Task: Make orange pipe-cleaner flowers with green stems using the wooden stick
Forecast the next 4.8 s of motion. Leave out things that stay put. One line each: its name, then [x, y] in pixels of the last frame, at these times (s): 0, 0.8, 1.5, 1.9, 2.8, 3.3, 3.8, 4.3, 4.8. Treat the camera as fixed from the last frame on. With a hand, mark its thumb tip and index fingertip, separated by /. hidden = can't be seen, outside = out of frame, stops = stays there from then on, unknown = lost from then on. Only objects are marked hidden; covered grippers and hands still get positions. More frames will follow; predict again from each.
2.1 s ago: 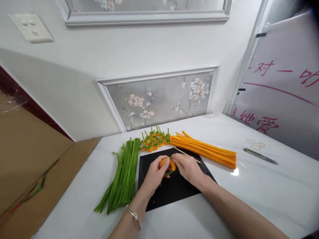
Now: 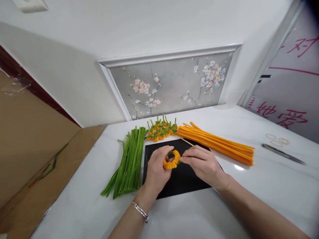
orange pipe-cleaner flower with green stem: [172, 161] [180, 172] [177, 164] [174, 161] [180, 154] [179, 156] [180, 155] [179, 164] [180, 165]
left hand: [174, 159]/[175, 148] [185, 161]/[190, 172] [175, 151]/[182, 164] [170, 147]/[179, 161] [176, 153]/[180, 158] [170, 149]/[174, 145] [174, 152]/[179, 153] [180, 153]/[187, 158] [181, 154]/[185, 161]
right hand: [188, 158]/[179, 162] [188, 149]/[184, 152] [198, 141]/[195, 143] [185, 157]/[180, 147] [190, 152]/[186, 156] [190, 152]/[187, 156] [188, 152]/[188, 157] [185, 158]/[184, 162] [186, 157]/[184, 159]

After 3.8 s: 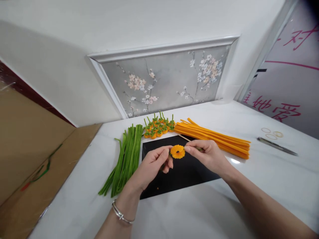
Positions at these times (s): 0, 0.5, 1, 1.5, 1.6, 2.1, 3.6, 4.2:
orange pipe-cleaner flower with green stem: [177, 152] [177, 161] [178, 162] [179, 160] [179, 159] [179, 155] [178, 153] [177, 159]
left hand: [171, 149]/[177, 150] [177, 150]/[184, 155] [178, 151]/[182, 158] [173, 146]/[179, 153] [178, 151]/[180, 158] [176, 155]/[182, 150] [178, 159]/[177, 150] [171, 161]/[173, 143]
right hand: [185, 148]/[185, 153] [183, 154]/[181, 159] [183, 153]/[181, 155] [187, 149]/[184, 149] [186, 149]/[184, 149] [182, 155]/[181, 158] [191, 153]/[187, 153] [187, 156]/[182, 159]

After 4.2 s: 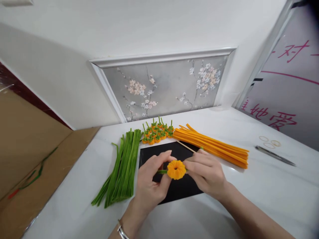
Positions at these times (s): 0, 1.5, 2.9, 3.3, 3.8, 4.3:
orange pipe-cleaner flower with green stem: [176, 169] [182, 174] [171, 164] [179, 169] [176, 170] [177, 172]
left hand: [169, 171]/[172, 153] [180, 172]/[179, 163] [172, 155]/[176, 157] [185, 168]/[186, 171] [181, 162]/[184, 170] [183, 164]/[184, 170]
right hand: [186, 166]/[181, 170] [189, 165]/[176, 162] [181, 170]/[177, 173] [182, 162]/[181, 164] [184, 159]/[180, 150] [182, 163]/[179, 166]

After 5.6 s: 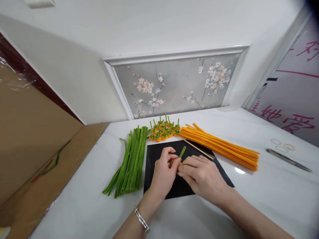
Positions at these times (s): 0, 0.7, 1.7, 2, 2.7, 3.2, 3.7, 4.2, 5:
orange pipe-cleaner flower with green stem: [179, 162] [185, 170] [181, 162] [180, 158] [189, 165] [183, 160] [183, 158] [185, 155] [182, 160]
left hand: [179, 159]/[180, 155] [184, 173]/[191, 171] [180, 157]/[185, 157] [181, 156]/[184, 156] [188, 163]/[185, 164] [185, 165]/[183, 154] [184, 163]/[188, 159] [186, 159]/[184, 155] [178, 162]/[183, 155]
right hand: [182, 169]/[182, 174] [191, 156]/[190, 163] [185, 164]/[183, 173] [182, 167]/[180, 176] [188, 156]/[189, 160] [189, 154]/[188, 156] [190, 153]/[189, 155] [191, 155]/[190, 158] [190, 161]/[180, 157]

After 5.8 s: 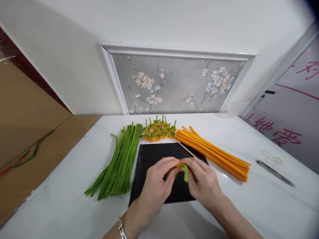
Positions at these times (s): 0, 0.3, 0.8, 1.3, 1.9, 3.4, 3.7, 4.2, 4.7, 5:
left hand: [175, 168]/[183, 165] [176, 170]/[184, 162] [176, 167]/[179, 162] [175, 168]/[178, 156] [182, 167]/[181, 161] [181, 166]/[181, 166] [180, 165]/[179, 165] [180, 165]/[177, 158] [177, 163]/[177, 160] [178, 159]/[178, 155]
right hand: [187, 167]/[179, 164] [186, 166]/[180, 165] [189, 165]/[183, 158] [185, 162]/[182, 160] [187, 163]/[183, 158] [183, 164]/[178, 164] [184, 162]/[179, 161] [182, 164]/[178, 160] [182, 161]/[178, 159] [184, 161]/[179, 160]

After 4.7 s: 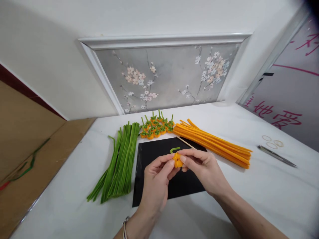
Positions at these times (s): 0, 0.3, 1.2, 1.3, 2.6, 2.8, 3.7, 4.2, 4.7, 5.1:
left hand: [175, 159]/[175, 156] [176, 156]/[176, 151] [170, 156]/[174, 152] [172, 157]/[176, 152] [177, 158]/[176, 153] [180, 166]/[175, 155] [176, 163]/[172, 152] [176, 165]/[179, 162] [176, 164]/[180, 161] [177, 163]/[178, 159]
right hand: [180, 157]/[176, 156] [182, 157]/[177, 156] [177, 161]/[177, 156] [177, 161]/[177, 157] [181, 156]/[180, 157] [183, 154]/[182, 155] [184, 161]/[175, 153] [185, 160]/[177, 161] [185, 161]/[178, 162] [186, 160]/[180, 160]

